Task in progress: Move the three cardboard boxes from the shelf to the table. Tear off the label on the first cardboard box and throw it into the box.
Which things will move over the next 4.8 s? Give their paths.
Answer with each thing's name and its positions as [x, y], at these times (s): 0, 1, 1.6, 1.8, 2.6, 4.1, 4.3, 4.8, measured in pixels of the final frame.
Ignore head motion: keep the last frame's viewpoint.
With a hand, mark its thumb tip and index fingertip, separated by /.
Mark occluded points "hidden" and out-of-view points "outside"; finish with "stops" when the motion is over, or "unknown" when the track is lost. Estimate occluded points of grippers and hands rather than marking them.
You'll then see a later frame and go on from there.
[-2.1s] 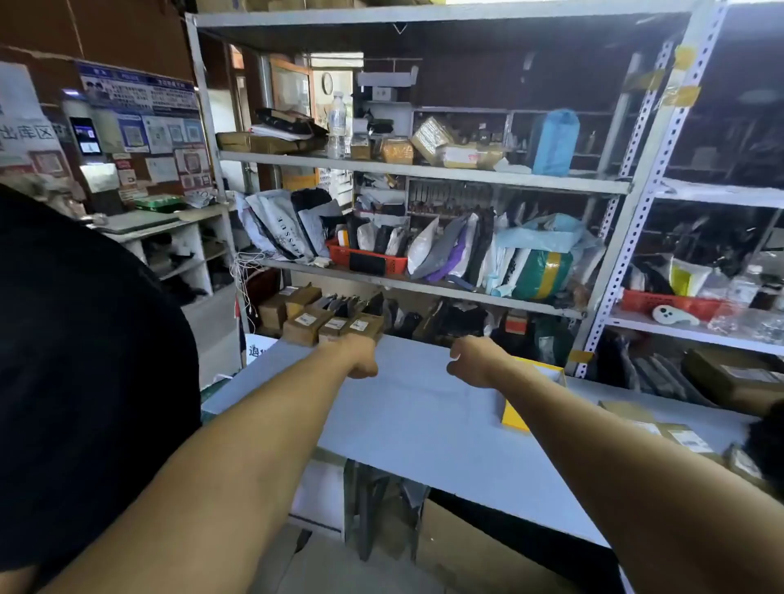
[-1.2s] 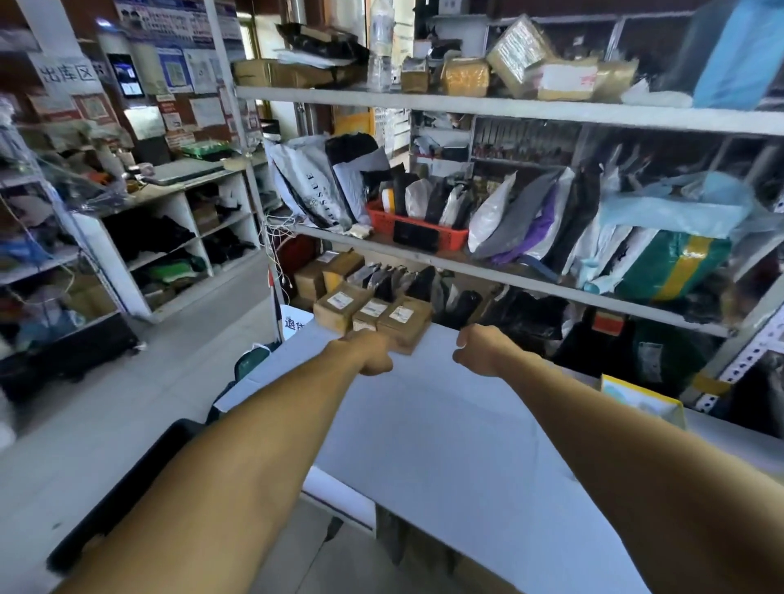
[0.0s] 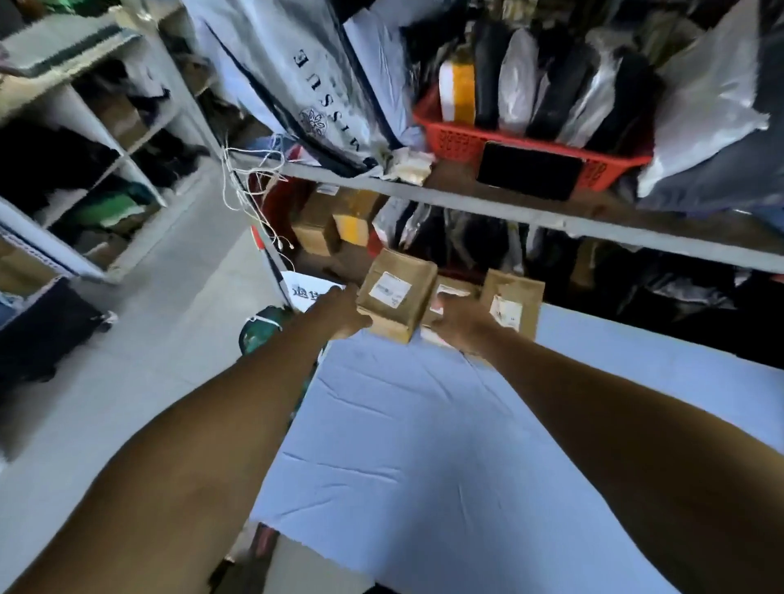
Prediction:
flat brown cardboard box: [396, 294] [388, 301] [418, 432] [458, 494] [545, 548] stops
white barcode label: [390, 289] [390, 289] [414, 434] [454, 501] [542, 555] stops
left hand: [371, 319]/[354, 291] [364, 315]/[359, 296] [396, 470]/[388, 434] [438, 544]/[427, 500] outside/[528, 504] outside/[538, 501] outside/[538, 501] outside/[534, 502]
right hand: [434, 321]/[438, 308] [399, 330]/[401, 305] [463, 487]/[450, 440] [511, 574]/[497, 513] [586, 582]/[584, 555] [584, 587]/[569, 549] [585, 586]/[571, 549] [581, 584]/[574, 553]

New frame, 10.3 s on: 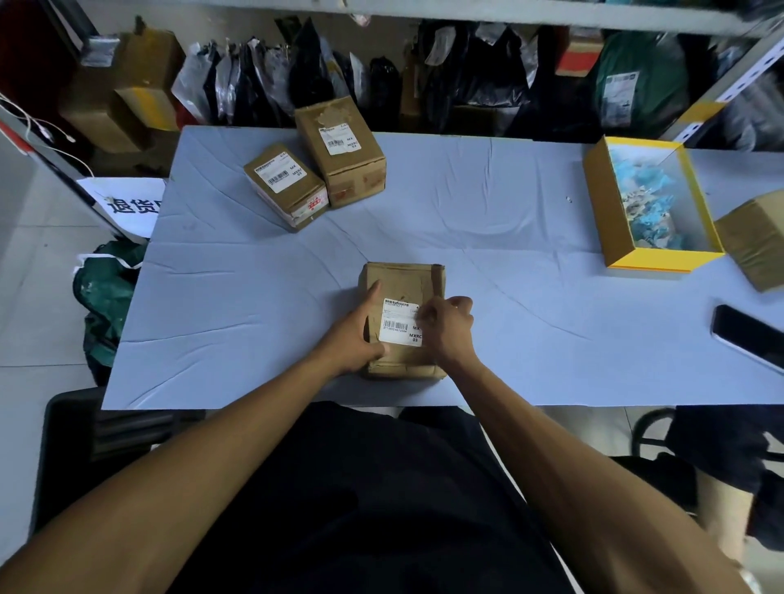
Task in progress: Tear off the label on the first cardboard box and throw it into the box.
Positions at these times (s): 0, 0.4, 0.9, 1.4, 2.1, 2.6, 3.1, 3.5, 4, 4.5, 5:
left hand: [385, 351]/[379, 279] [387, 351]/[379, 280] [386, 351]/[380, 281] [386, 350]/[379, 281] [384, 351]/[378, 281] [386, 349]/[386, 289] [391, 316]/[387, 298] [382, 300]/[385, 299] [382, 307]/[384, 297] [385, 299]/[385, 299] [386, 296]/[389, 299]
right hand: [429, 320]/[418, 316] [431, 323]/[422, 308] [432, 310]/[424, 308] [432, 315]/[426, 310] [430, 313]/[424, 314] [418, 320]/[429, 287] [410, 333]/[433, 288] [412, 346]/[434, 288] stops

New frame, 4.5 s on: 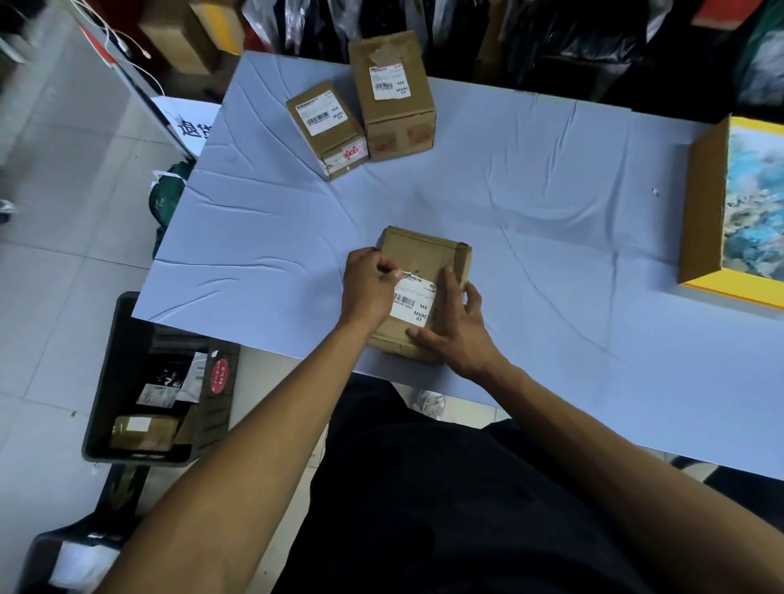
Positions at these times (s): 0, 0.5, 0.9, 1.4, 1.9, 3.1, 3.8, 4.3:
flat brown cardboard box: [419, 293] [417, 292] [416, 295] [413, 302] [428, 298] [443, 300] [432, 301] [432, 300]
white barcode label: [413, 299] [409, 297] [408, 298] [409, 304] [422, 299] [438, 286] [432, 289] [432, 289]
left hand: [393, 271]/[393, 270] [394, 267]/[397, 271] [381, 265]/[400, 266] [402, 316]/[386, 258] [415, 320]/[384, 236] [401, 260]/[399, 204] [384, 290]/[385, 224] [385, 289]/[383, 222]
right hand: [411, 328]/[451, 267] [411, 328]/[449, 267] [414, 331]/[450, 268] [413, 319]/[419, 246] [432, 318]/[430, 239] [448, 301]/[461, 250] [451, 290]/[452, 252] [448, 289]/[447, 261]

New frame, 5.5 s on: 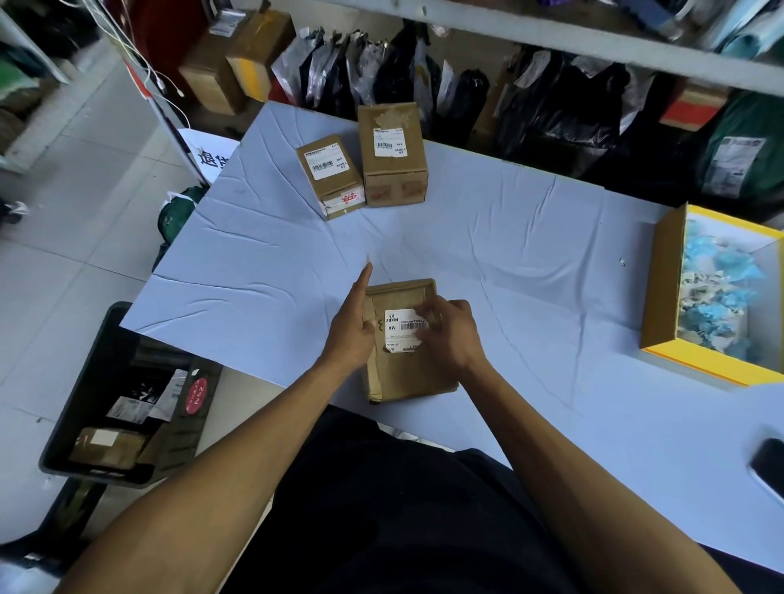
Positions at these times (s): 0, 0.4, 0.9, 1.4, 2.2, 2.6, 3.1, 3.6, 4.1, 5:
left hand: [366, 326]/[370, 264] [369, 323]/[372, 264] [366, 323]/[369, 268] [368, 323]/[367, 267] [371, 314]/[370, 267] [374, 314]/[358, 257] stops
right hand: [422, 332]/[417, 313] [419, 321]/[421, 316] stops

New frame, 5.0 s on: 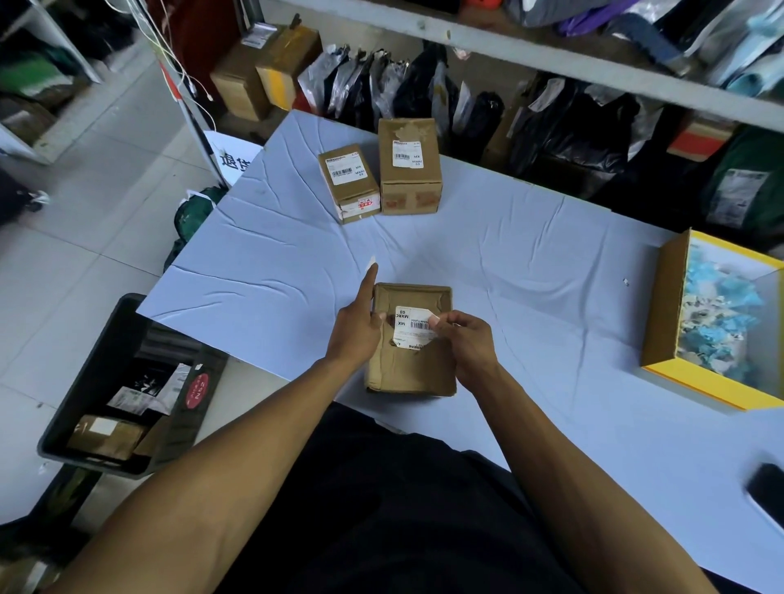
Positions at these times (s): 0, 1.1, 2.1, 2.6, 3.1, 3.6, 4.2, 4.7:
white barcode label: [414, 327] [420, 322] [418, 323] [421, 299] [427, 251] [451, 251] [440, 263] [428, 258]
left hand: [377, 313]/[373, 262] [380, 315]/[368, 270] [384, 317]/[380, 259] [413, 344]/[381, 264] [405, 357]/[382, 264] [399, 366]/[397, 268] [409, 361]/[422, 271] [411, 283]/[406, 236]
right hand: [427, 322]/[433, 328] [434, 316]/[437, 326] [433, 311]/[441, 324] [436, 298]/[441, 298] [393, 353]/[427, 266] [411, 361]/[442, 270] [419, 378]/[440, 281] [427, 296]/[436, 264]

